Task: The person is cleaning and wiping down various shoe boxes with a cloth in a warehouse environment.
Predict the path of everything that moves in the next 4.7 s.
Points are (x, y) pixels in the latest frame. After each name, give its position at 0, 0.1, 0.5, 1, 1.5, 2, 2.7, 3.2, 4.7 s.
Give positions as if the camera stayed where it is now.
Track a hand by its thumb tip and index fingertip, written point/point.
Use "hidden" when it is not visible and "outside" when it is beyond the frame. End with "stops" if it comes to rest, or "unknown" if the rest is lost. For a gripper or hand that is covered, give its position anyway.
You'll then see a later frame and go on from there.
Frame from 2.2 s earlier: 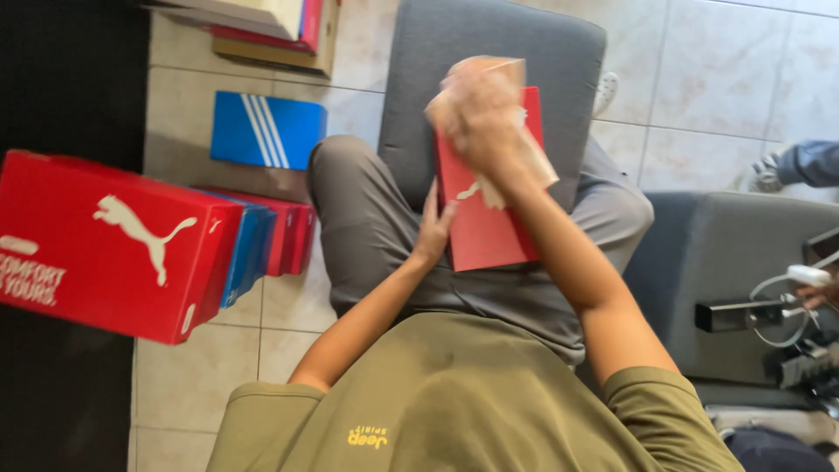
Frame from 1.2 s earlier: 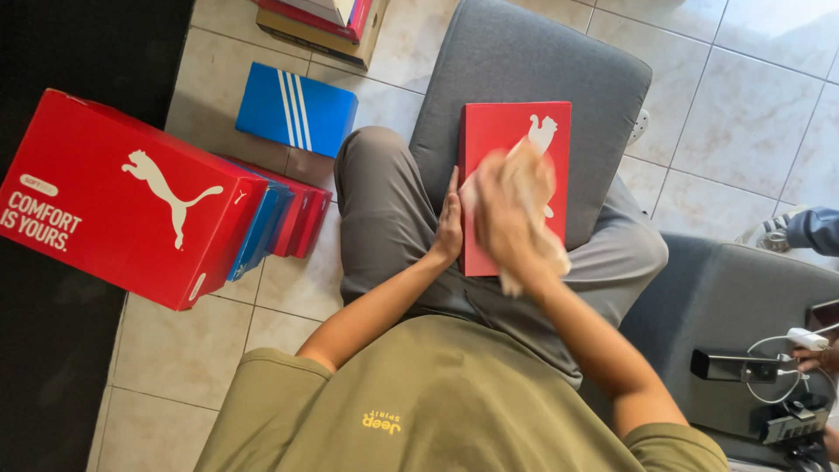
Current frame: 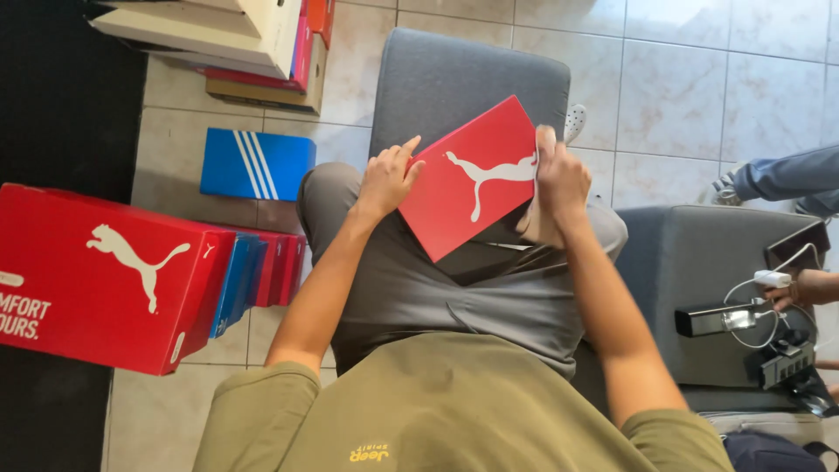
beige cleaning cloth: (537, 197) (530, 213) (447, 180) (534, 222) (491, 158) (507, 248) (549, 292) (399, 203) (405, 193)
small red Puma shoe box: (475, 177) (475, 180) (482, 184) (460, 195) (457, 213) (458, 212) (474, 212) (415, 199) (417, 199)
left hand: (424, 164)/(420, 140) (419, 154)/(420, 136) (377, 197)/(364, 180) (393, 178)/(382, 151) (420, 180)/(397, 148) (421, 176)/(406, 144) (441, 197)/(432, 164) (355, 238)/(324, 192) (322, 245)/(316, 210)
right hand: (540, 144)/(552, 162) (537, 177)/(558, 153) (407, 216)/(383, 201) (510, 169)/(513, 179) (476, 116)/(470, 141) (486, 235)/(490, 201) (528, 323)/(526, 237) (353, 219)/(337, 178) (347, 210)/(345, 170)

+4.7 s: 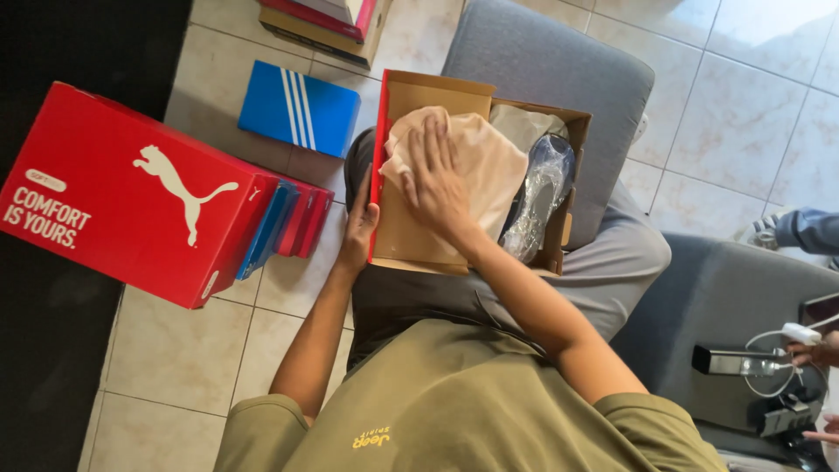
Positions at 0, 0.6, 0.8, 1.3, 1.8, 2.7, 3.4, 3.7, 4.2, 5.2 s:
beige cleaning cloth: (465, 168) (462, 127) (456, 184) (470, 134) (623, 276) (549, 225) (501, 128) (510, 219) (571, 212) (569, 199)
small red Puma shoe box: (478, 177) (478, 177) (476, 180) (489, 181) (529, 180) (533, 196) (528, 194) (535, 192) (553, 170) (514, 146)
left hand: (373, 204)/(371, 166) (378, 203)/(369, 167) (376, 202)/(367, 167) (389, 211)/(381, 169) (514, 212)/(534, 185) (495, 233)/(482, 186) (493, 230)/(476, 184) (444, 218)/(422, 174) (517, 203)/(498, 155) (499, 217)/(460, 197)
right hand: (402, 174)/(409, 131) (414, 148)/(409, 104) (428, 217)/(428, 183) (428, 139)/(435, 119) (621, 267)/(600, 267) (567, 221)/(574, 209) (486, 97)/(496, 108) (464, 226)/(459, 202) (581, 197)/(574, 197) (569, 186)/(570, 188)

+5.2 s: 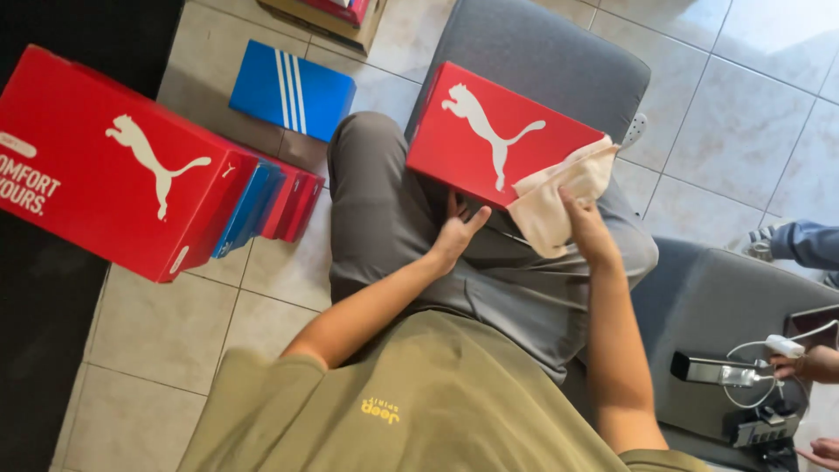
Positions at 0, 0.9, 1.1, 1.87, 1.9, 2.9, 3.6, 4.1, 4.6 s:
beige cleaning cloth: (557, 197) (541, 228) (538, 227) (516, 236) (516, 235) (510, 228) (523, 233) (520, 229) (498, 232)
small red Puma shoe box: (505, 142) (544, 128) (545, 129) (275, 46) (273, 48) (269, 90) (237, 55) (239, 51) (247, 41)
blue Adidas shoe box: (291, 90) (291, 90) (291, 90) (291, 90) (291, 90) (291, 90) (302, 87) (306, 99) (306, 99)
left hand: (488, 212)/(451, 192) (526, 202)/(487, 182) (529, 165)/(486, 169) (271, 81)/(312, 102) (269, 81)/(310, 102) (300, 138)/(333, 159) (275, 101)/(289, 114) (281, 103)/(289, 118) (252, 16)/(234, 45)
right hand: (557, 184)/(560, 186) (546, 218)/(539, 212) (545, 212)/(537, 206) (536, 222)/(542, 205) (535, 221)/(541, 205) (527, 215)/(524, 210) (541, 217)/(536, 214) (539, 214)/(533, 212) (517, 217)/(517, 215)

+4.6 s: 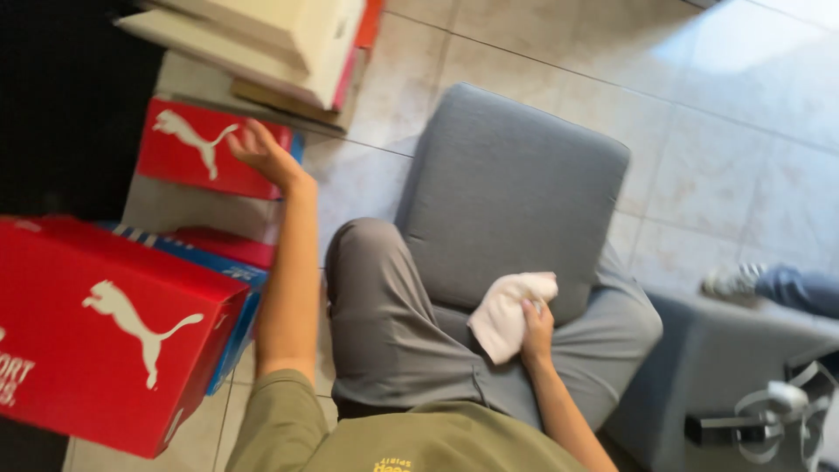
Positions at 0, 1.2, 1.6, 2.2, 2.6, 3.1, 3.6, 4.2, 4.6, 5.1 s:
beige cleaning cloth: (507, 312) (509, 323) (512, 326) (512, 324) (514, 328) (511, 333) stops
black and cream shoe box: (256, 24) outside outside outside (281, 8) (260, 2) (243, 11) (213, 1) (224, 17) (246, 6)
left hand: (252, 117)/(233, 138) (273, 10)/(264, 32) (278, 28)/(283, 30) (322, 57)/(278, 30) (325, 50)/(271, 25) (298, 46)/(248, 15) outside/(233, 21) (241, 33)/(253, 41) (228, 56)/(241, 55) (245, 59)/(261, 60)
right hand: (527, 298)/(527, 293) (526, 314)/(522, 310) (530, 315)/(526, 310) (530, 314)/(526, 308) (531, 317)/(527, 313) (530, 322)/(526, 317) stops

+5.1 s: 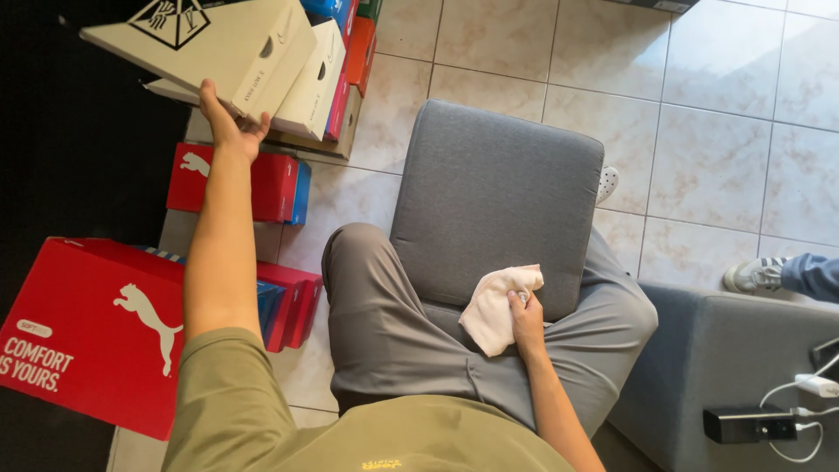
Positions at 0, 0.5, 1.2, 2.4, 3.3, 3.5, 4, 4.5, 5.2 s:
beige cleaning cloth: (497, 307) (560, 299) (495, 299) (485, 305) (430, 245) (451, 230) (471, 306) stops
black and cream shoe box: (210, 50) (334, 148) (492, 252) (489, 258) (479, 266) stops
left hand: (205, 82)/(224, 86) (303, 202)/(325, 198) (473, 346)/(476, 328) (395, 250)/(397, 232) (374, 244)/(388, 243) (377, 244)/(393, 242) (380, 249)/(392, 246) stops
right hand: (510, 293)/(508, 290) (595, 308)/(586, 289) (470, 320)/(478, 293) (476, 307)/(491, 309) (422, 261)/(404, 242) (431, 244)/(423, 213) (457, 313)/(440, 288) stops

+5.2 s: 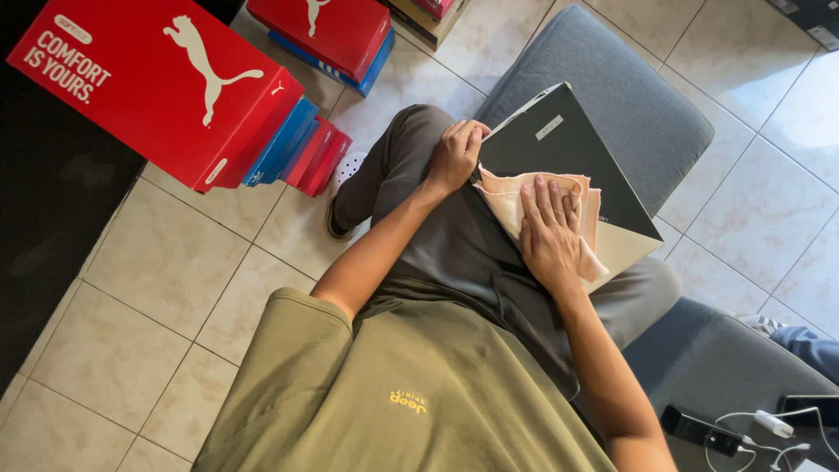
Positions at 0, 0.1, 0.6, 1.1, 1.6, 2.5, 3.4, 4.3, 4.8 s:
beige cleaning cloth: (544, 216) (543, 217) (543, 218) (543, 219) (535, 229) (560, 159) (576, 184) (597, 125) (619, 181)
black and cream shoe box: (564, 187) (563, 188) (563, 192) (563, 191) (562, 192) (560, 201) (540, 193) (553, 200) (555, 197)
left hand: (479, 129)/(489, 133) (479, 129)/(488, 134) (480, 131)/(490, 134) (480, 130)/(491, 133) (478, 132)/(489, 134) (480, 133)/(487, 137) (460, 123)/(471, 126) (506, 188)/(486, 171) (547, 133)/(551, 110)
right hand: (525, 220)/(524, 188) (525, 221)/(524, 189) (523, 221)/(532, 213) (526, 221)/(532, 220) (533, 219)/(539, 223) (551, 155)/(556, 139) (567, 190)/(592, 158) (609, 134)/(609, 159) (619, 191)/(630, 190)

